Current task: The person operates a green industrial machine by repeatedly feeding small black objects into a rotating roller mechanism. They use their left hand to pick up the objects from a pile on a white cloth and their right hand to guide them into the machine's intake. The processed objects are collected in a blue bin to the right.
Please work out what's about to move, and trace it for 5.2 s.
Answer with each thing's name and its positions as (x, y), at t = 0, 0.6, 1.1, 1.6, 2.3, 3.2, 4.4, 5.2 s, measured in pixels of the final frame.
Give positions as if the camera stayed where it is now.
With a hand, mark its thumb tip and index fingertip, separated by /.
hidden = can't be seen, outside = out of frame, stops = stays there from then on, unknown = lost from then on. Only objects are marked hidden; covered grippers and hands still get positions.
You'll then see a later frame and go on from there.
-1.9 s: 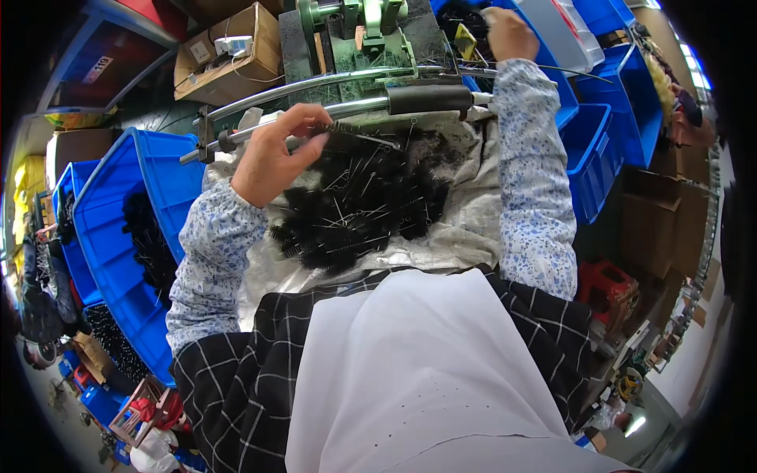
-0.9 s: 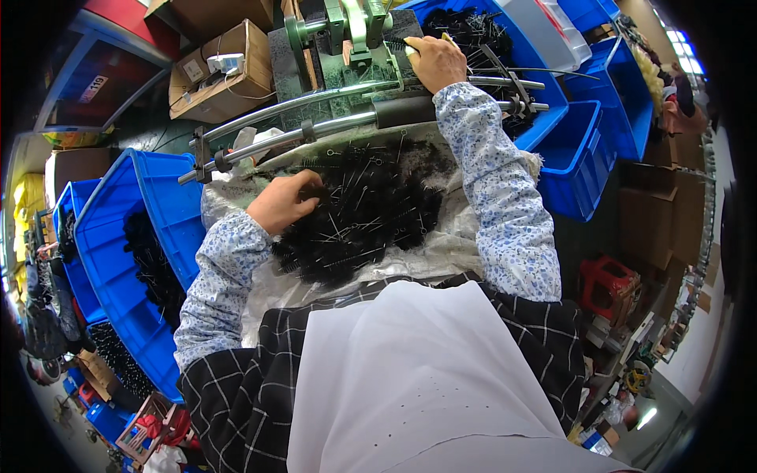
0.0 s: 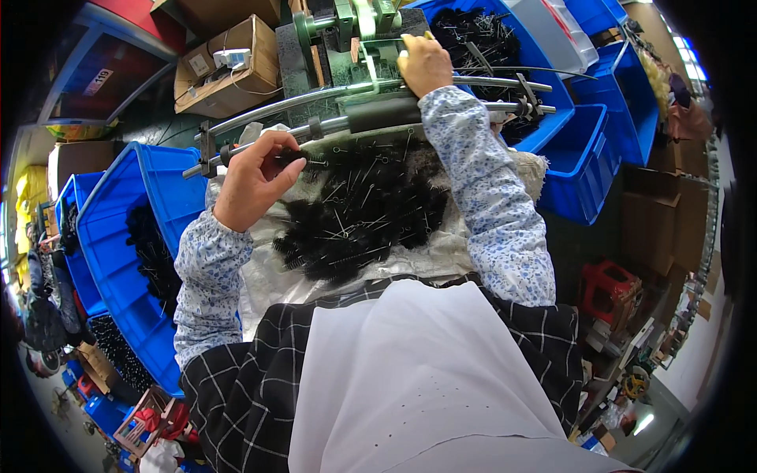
sliding carriage with black grip: (388, 115) (416, 109) (416, 109) (416, 109) (414, 110) (413, 111) (413, 111) (365, 116)
black wire-stem brush: (384, 40) (412, 39) hidden hidden hidden hidden hidden hidden
black wire-stem brush: (303, 158) (309, 145) (366, 131) (407, 41) (413, 41) (418, 38) hidden hidden
black wire-stem brush: hidden hidden hidden hidden (317, 174) (336, 148) (401, 42) (370, 43)
black wire-stem brush: hidden hidden hidden hidden hidden hidden (309, 195) (292, 195)
left hand: (298, 166)/(293, 148) (287, 156)/(291, 137) (347, 143)/(345, 127) (320, 221)/(315, 201) (308, 187)/(306, 163) (309, 160)/(312, 141) (296, 199)/(296, 176) (289, 179)/(279, 176)
right hand: (402, 54)/(405, 39) (429, 42)/(431, 37) (420, 83)/(415, 70) (419, 47)/(412, 36) (424, 53)/(428, 37) (446, 36)/(441, 30) (414, 46)/(406, 36) (386, 53)/(389, 45)

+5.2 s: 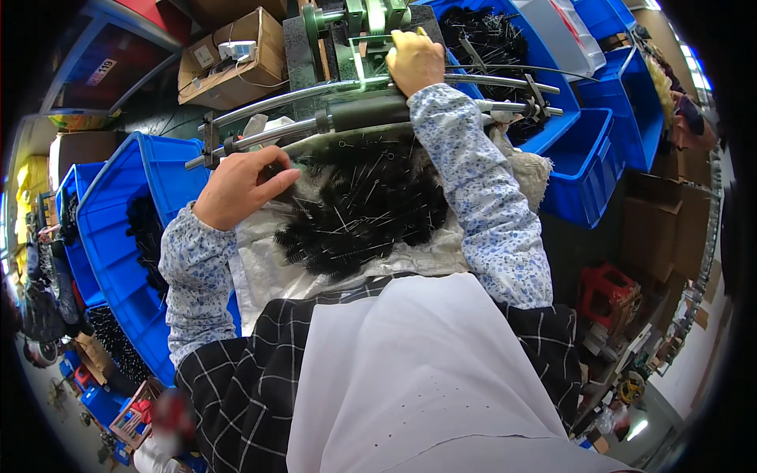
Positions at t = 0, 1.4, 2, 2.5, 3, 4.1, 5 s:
sliding carriage with black grip: (370, 111) (422, 107) (422, 107) (359, 114) (425, 107) (425, 107) (402, 109)
black wire-stem brush: (296, 189) (420, 39) (418, 36) (370, 39) (428, 32) hidden hidden
black wire-stem brush: hidden hidden hidden (342, 188) (362, 149) (414, 41) (398, 36)
left hand: (293, 174)/(282, 170) (319, 206)/(331, 185) (314, 218)/(327, 199) (313, 198)/(324, 174) (319, 166)/(326, 141) (366, 159)/(366, 143) (308, 158)/(307, 138)
right hand: (392, 49)/(396, 41) (431, 46)/(429, 35) (428, 47)/(434, 29) (388, 49)/(394, 44) (446, 34)/(442, 28) (434, 47)/(422, 34) (415, 52)/(419, 34)

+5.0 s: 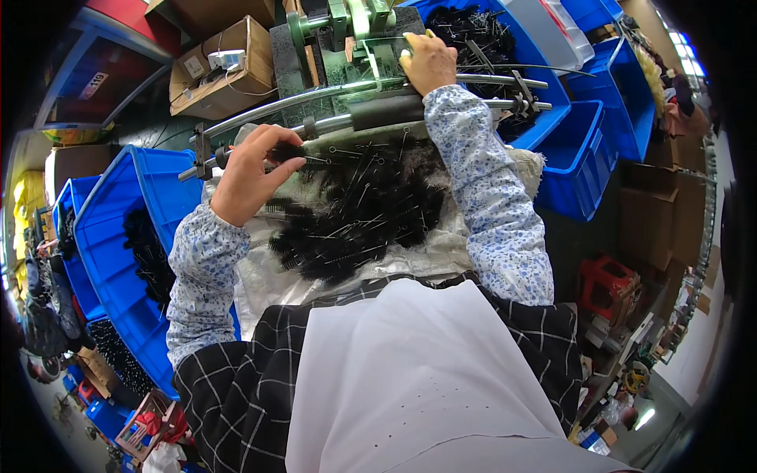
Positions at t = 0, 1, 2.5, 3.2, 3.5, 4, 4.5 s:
sliding carriage with black grip: (390, 111) (418, 108) (393, 111) (416, 109) stops
black wire-stem brush: (300, 155) (369, 121) (389, 38) (413, 36) hidden hidden hidden
black wire-stem brush: hidden hidden (310, 168) (332, 141) (368, 138) (408, 41) (398, 38)
left hand: (299, 164)/(297, 144) (359, 133)/(362, 110) (304, 181)/(305, 161) (305, 159)/(300, 143) (346, 150)/(341, 135) (339, 192)/(340, 156) (335, 198)/(340, 178)
right hand: (403, 53)/(406, 35) (466, 32)/(471, 19) (406, 53)/(408, 36) (431, 38)/(431, 31) (475, 32)/(476, 25) (417, 53)/(412, 41) (409, 42)/(403, 32)

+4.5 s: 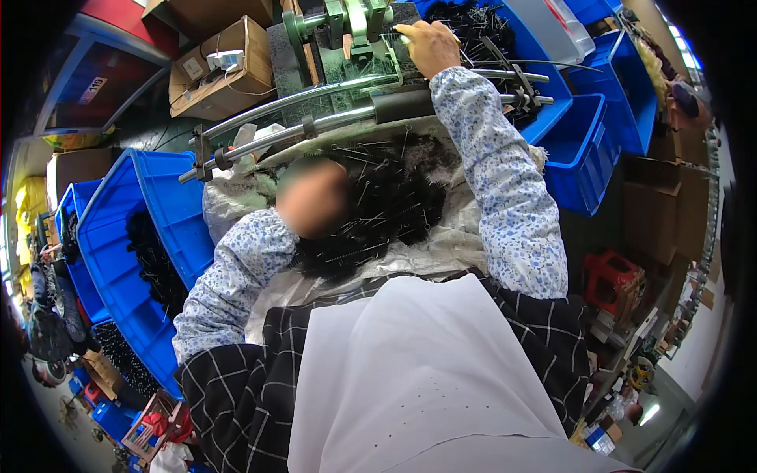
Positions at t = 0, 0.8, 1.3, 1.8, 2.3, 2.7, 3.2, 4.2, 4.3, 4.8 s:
sliding carriage with black grip: (409, 105) (345, 117) (412, 103) (412, 103) (412, 103) (412, 103) (405, 105) (415, 106) stops
black wire-stem brush: (394, 34) (353, 41) (404, 32) hidden hidden hidden hidden hidden hidden hidden
black wire-stem brush: hidden (306, 156) (364, 139) (386, 109) (391, 37) (392, 38) (398, 33) hidden hidden hidden
black wire-stem brush: hidden hidden hidden hidden hidden (326, 160) (331, 155) (373, 152) (382, 149) (418, 49)
left hand: (335, 197)/(340, 177) (291, 158)/(289, 140) (336, 143)/(339, 126) (381, 119)/(377, 102) (364, 186)/(366, 172) (322, 169)/(320, 153) (321, 166)/(321, 151) (347, 157)/(345, 141) (358, 155)/(355, 136) (366, 246)/(387, 228)
right hand: (405, 38)/(398, 28) (373, 49)/(376, 40) (427, 28)/(428, 23) (401, 114)/(392, 99) (409, 40)/(398, 32) (410, 39)/(396, 32) (414, 46)/(419, 28) (444, 29)/(448, 27) (473, 23)/(473, 19) (428, 63)/(424, 49)

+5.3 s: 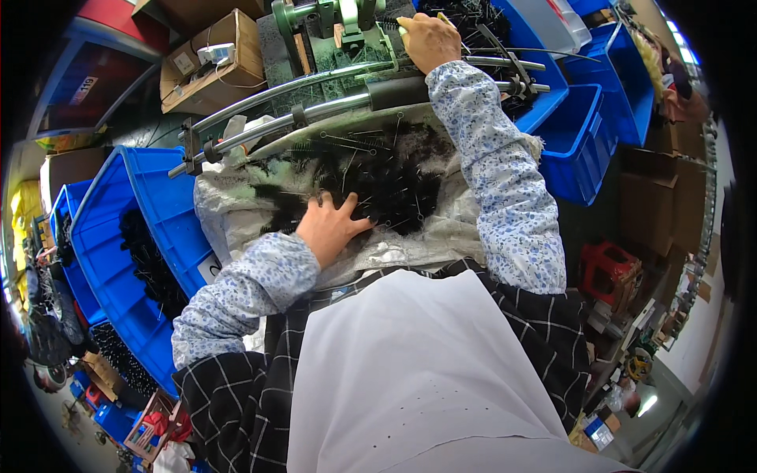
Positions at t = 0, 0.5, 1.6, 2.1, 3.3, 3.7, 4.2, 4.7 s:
sliding carriage with black grip: (406, 91) (406, 91) (406, 91) (406, 91) (406, 91) (405, 90) (338, 103) (405, 92)
black wire-stem brush: hidden hidden (281, 170) (331, 145) (390, 24) (396, 17) (347, 28) (408, 19)
black wire-stem brush: hidden hidden hidden hidden (299, 215) (297, 181) (307, 175) (319, 175)
left hand: (342, 242)/(367, 218) (297, 211)/(325, 170) (257, 198)/(250, 167) (325, 171)/(318, 129) (289, 229)/(285, 202) (267, 197)/(265, 172) (285, 196)/(269, 168) (288, 199)/(280, 175)
right hand: (404, 30)/(401, 20) (414, 30)/(419, 11) (434, 17)/(428, 13) (363, 159)/(349, 134) (405, 30)/(396, 21) (410, 31)/(414, 14) (366, 36)/(370, 31) (424, 16)/(428, 17)

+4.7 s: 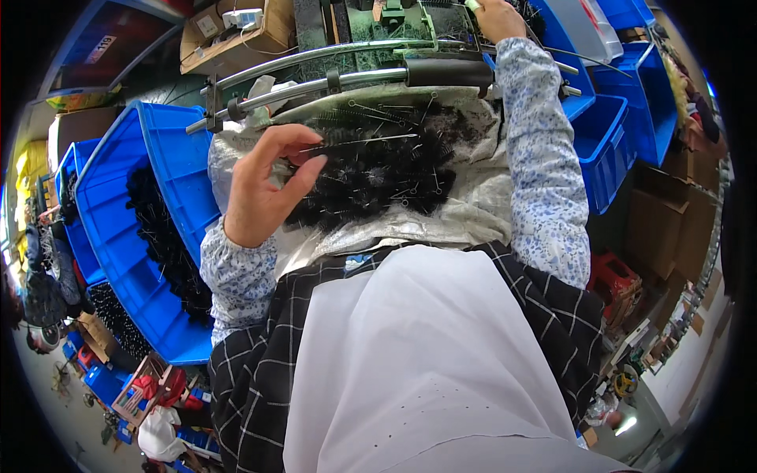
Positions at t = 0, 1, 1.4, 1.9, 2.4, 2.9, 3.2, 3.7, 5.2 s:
sliding carriage with black grip: (450, 73) (450, 73) (447, 73) (416, 71) (431, 72) (454, 70) stops
black wire-stem brush: (352, 142) (425, 4) (411, 2) (409, 3) (424, 3) hidden hidden hidden hidden
black wire-stem brush: hidden hidden (362, 180) (338, 154) (344, 133) (380, 122) (376, 75) (431, 7) (451, 4)
black wire-stem brush: hidden hidden hidden hidden hidden hidden hidden (351, 181) (356, 142)
left hand: (316, 163)/(312, 137) (373, 193)/(383, 174) (351, 194)/(353, 169) (316, 173)/(310, 145) (305, 161)/(301, 136) (348, 143)/(346, 118) (347, 142)/(336, 107) (348, 192)/(348, 175) (325, 157)/(326, 130)
right hand: (466, 3)/(469, 5) (441, 9)/(434, 5) (436, 8)/outside (427, 21)/(431, 8) (443, 16)/(447, 11) (488, 17)/(487, 0) (397, 73)/(389, 56) (448, 12)/(440, 4) (466, 7)/(465, 3)

